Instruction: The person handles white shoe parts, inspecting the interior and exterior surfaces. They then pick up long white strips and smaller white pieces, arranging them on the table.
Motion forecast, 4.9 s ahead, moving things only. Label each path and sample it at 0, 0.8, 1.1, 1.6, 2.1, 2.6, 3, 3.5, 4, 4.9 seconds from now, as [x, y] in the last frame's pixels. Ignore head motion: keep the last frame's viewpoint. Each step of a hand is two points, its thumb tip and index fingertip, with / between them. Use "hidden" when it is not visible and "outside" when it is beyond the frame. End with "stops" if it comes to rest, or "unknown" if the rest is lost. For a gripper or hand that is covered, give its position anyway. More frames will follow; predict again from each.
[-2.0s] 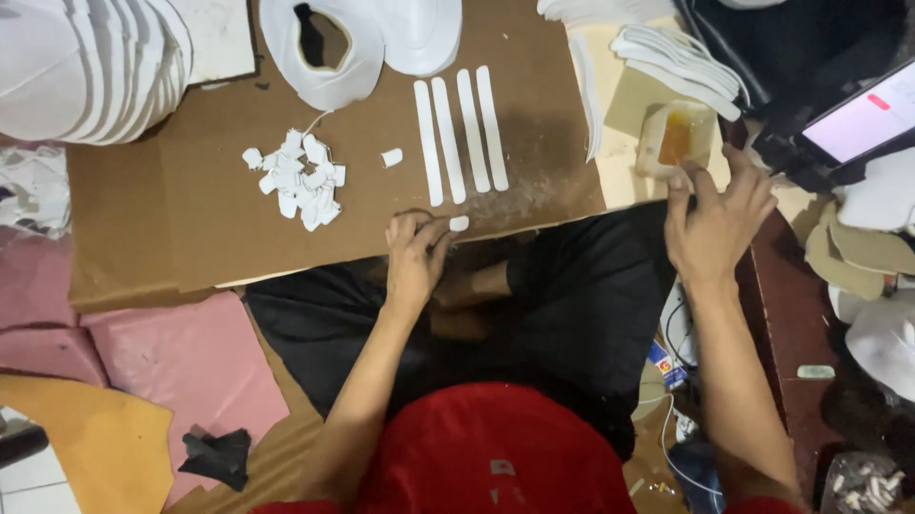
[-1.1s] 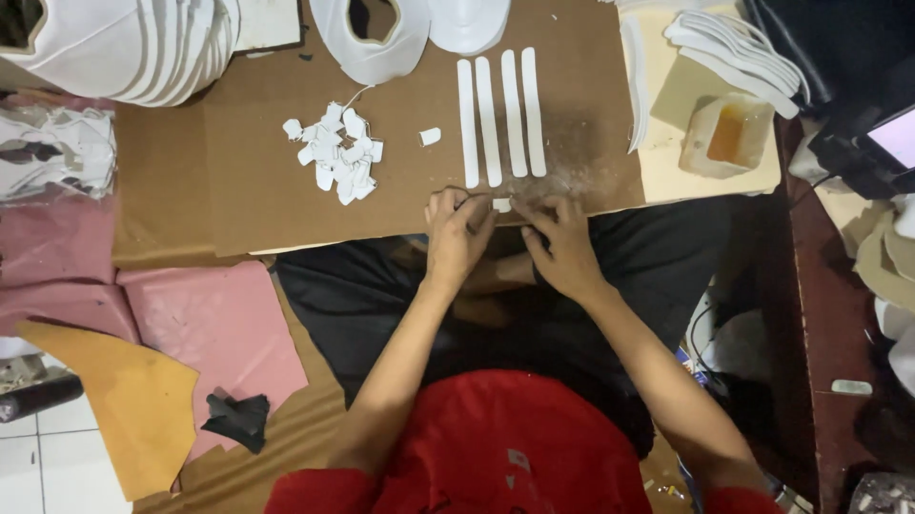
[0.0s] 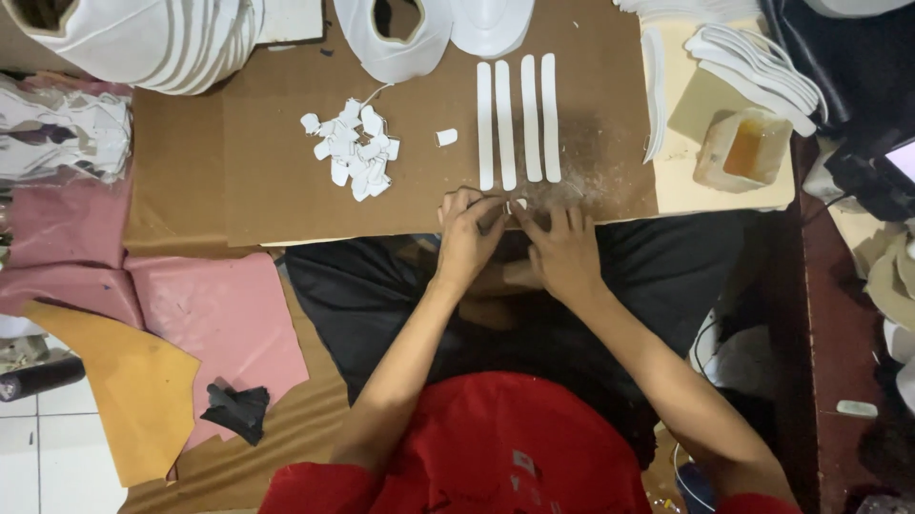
small white tab piece: [516, 206] [500, 196] [448, 159] stops
small white tab piece: hidden hidden hidden hidden hidden [462, 203] [476, 209] stops
left hand: [507, 217]/[504, 202] [492, 204]/[488, 203] [438, 167]/[436, 174] [394, 167]/[394, 154] [374, 159]/[366, 154] [461, 212]/[462, 208] [473, 215]/[465, 208] [479, 216]/[472, 206] stops
right hand: [535, 241]/[520, 211] [588, 225]/[582, 201] [597, 230]/[594, 201] [609, 231]/[610, 199] [608, 234]/[611, 202] [579, 231]/[583, 199] [519, 240]/[501, 215] [506, 239]/[488, 205] [496, 243]/[492, 222] [497, 247]/[492, 219]

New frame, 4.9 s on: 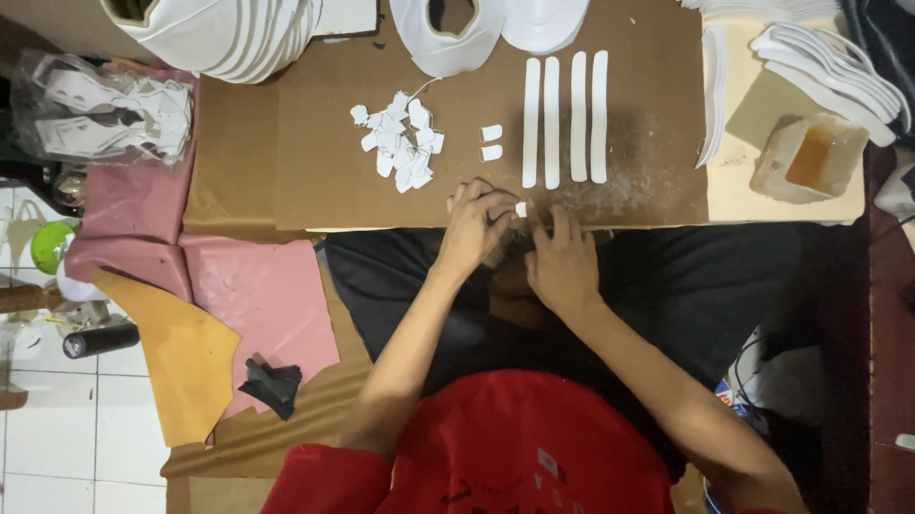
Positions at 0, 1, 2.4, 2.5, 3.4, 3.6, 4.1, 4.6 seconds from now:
small white tab piece: [522, 208] [490, 173] stops
left hand: [517, 216]/[518, 205] [469, 185]/[474, 175] [516, 213]/[514, 212] [514, 210]/[512, 204] [522, 219]/[519, 207] stops
right hand: [535, 249]/[531, 220] [615, 251]/[621, 219] [852, 151]/[874, 133] [856, 163]/[850, 152] [549, 245]/[537, 211] [546, 239]/[538, 205] [542, 244]/[535, 215] [546, 248]/[532, 211]

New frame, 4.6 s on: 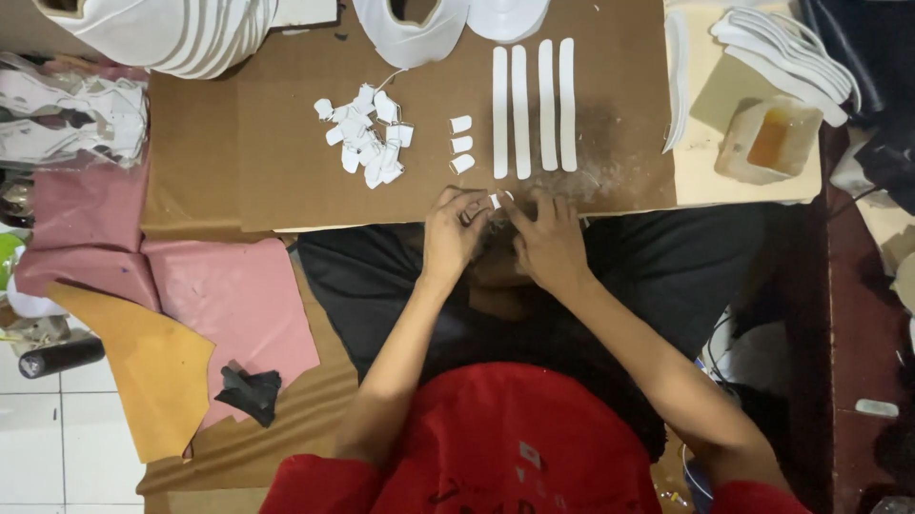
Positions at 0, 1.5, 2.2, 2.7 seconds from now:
small white tab piece: [499, 200] [462, 183] stops
left hand: [493, 213]/[487, 194] [651, 209]/[656, 169] [743, 191]/[760, 101] [751, 184]/[765, 96]
right hand: [520, 239]/[504, 203] [806, 200]/[824, 179] [768, 197]/[789, 145] [763, 212]/[755, 186]

